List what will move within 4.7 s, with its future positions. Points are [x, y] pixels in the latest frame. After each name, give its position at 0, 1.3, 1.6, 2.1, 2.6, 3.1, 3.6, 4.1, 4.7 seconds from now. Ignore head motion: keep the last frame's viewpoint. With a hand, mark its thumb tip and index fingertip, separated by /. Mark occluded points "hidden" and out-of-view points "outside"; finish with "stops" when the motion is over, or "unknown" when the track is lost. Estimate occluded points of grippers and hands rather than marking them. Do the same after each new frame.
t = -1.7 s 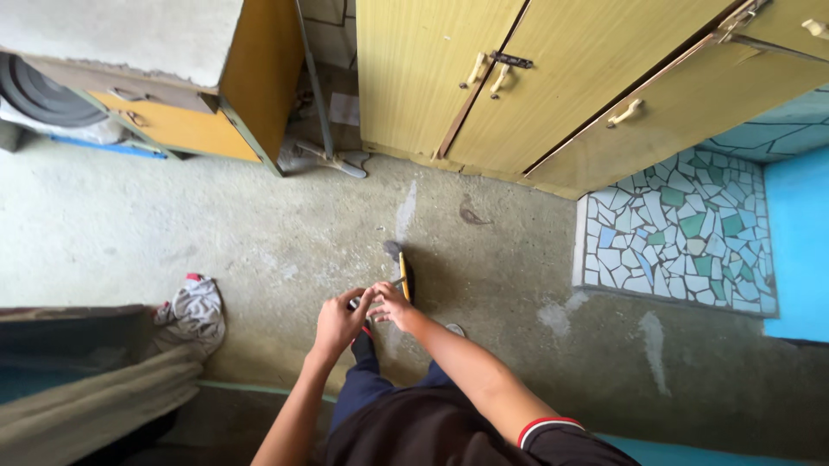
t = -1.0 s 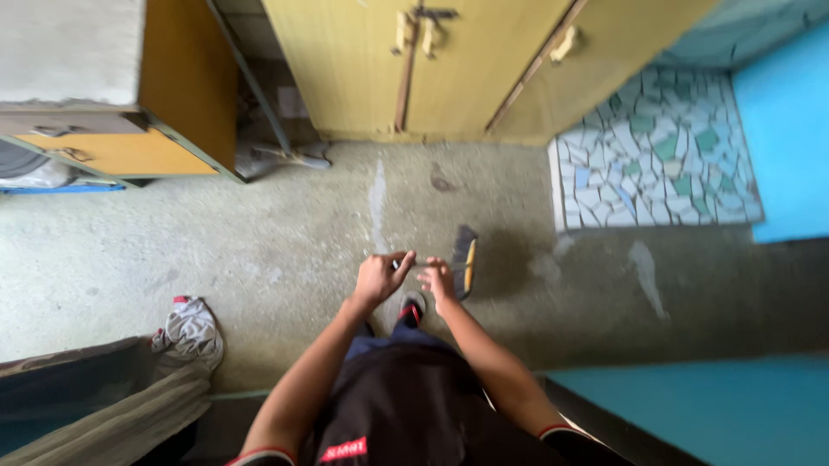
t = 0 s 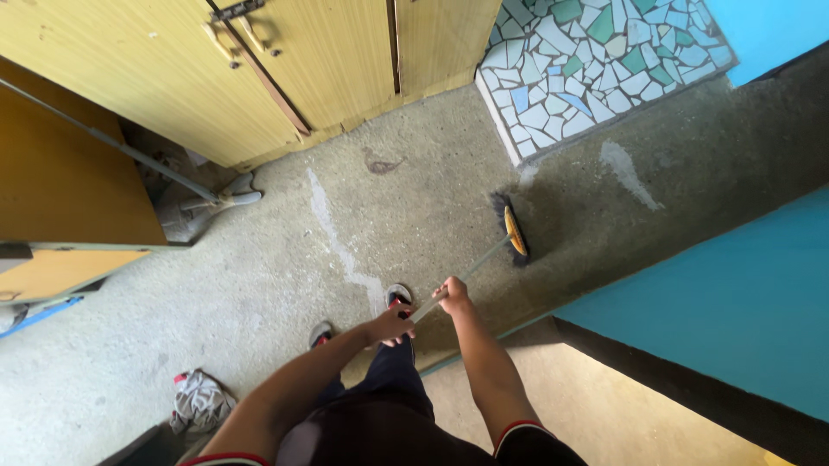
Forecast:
broom with yellow head and dark bristles: [483, 259] [242, 300] [302, 271] [491, 253] [405, 269] [350, 296] [360, 297] [404, 270] [453, 262]
left hand: [413, 326]/[415, 309] [223, 371]/[213, 362] [279, 324]/[279, 314] [405, 305]/[411, 292] [364, 315]/[360, 303] [306, 328]/[297, 313] [321, 329]/[325, 324] [370, 295]/[372, 288] [410, 272]/[416, 267]
right hand: [442, 278]/[443, 277] [226, 326]/[232, 325] [280, 286]/[287, 286] [432, 269]/[441, 272] [379, 282]/[376, 283] [314, 329]/[316, 310] [331, 324]/[332, 301] [377, 290]/[378, 273] [423, 267]/[423, 256]

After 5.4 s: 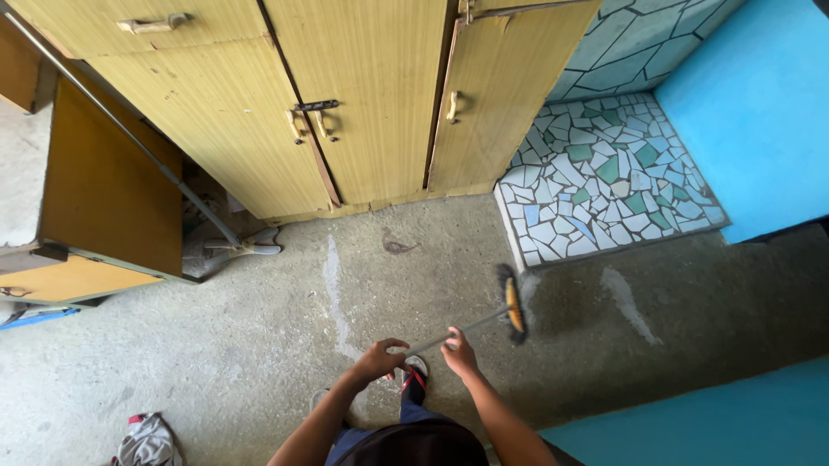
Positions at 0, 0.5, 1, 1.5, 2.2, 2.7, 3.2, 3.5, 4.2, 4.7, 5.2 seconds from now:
broom with yellow head and dark bristles: [478, 324] [415, 335] [395, 347] [392, 349] [402, 347] [401, 349] [394, 351] [396, 352] [409, 356] [491, 410] [526, 374]
left hand: [403, 357]/[408, 347] [353, 360]/[356, 362] [336, 382]/[343, 367] [336, 378]/[341, 371] [361, 373]/[364, 364] [361, 374]/[358, 380] [355, 373]/[355, 378] [359, 379]/[355, 384] [365, 391]/[350, 386] [388, 385]/[378, 387] [426, 382]/[420, 375]
right hand: [439, 339]/[448, 319] [386, 354]/[390, 339] [364, 365]/[368, 347] [361, 371]/[369, 348] [368, 370]/[375, 345] [365, 373]/[371, 350] [366, 375]/[367, 347] [363, 372]/[365, 356] [368, 379]/[373, 370] [412, 392]/[420, 394] [451, 375]/[460, 380]

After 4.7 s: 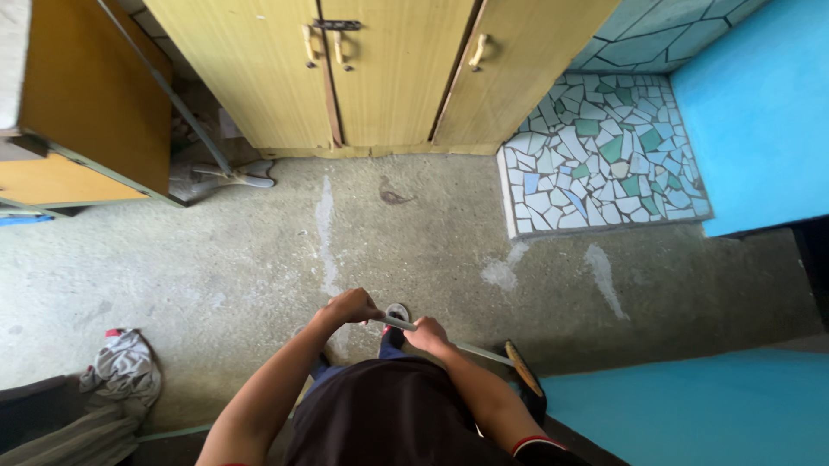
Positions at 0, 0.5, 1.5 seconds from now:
broom with yellow head and dark bristles: [477, 351] [513, 323] [434, 302]
left hand: [383, 317]/[371, 319] [419, 319]/[412, 313] [384, 317]/[370, 320]
right hand: [402, 328]/[409, 331] [441, 317]/[449, 323] [393, 308]/[401, 305]

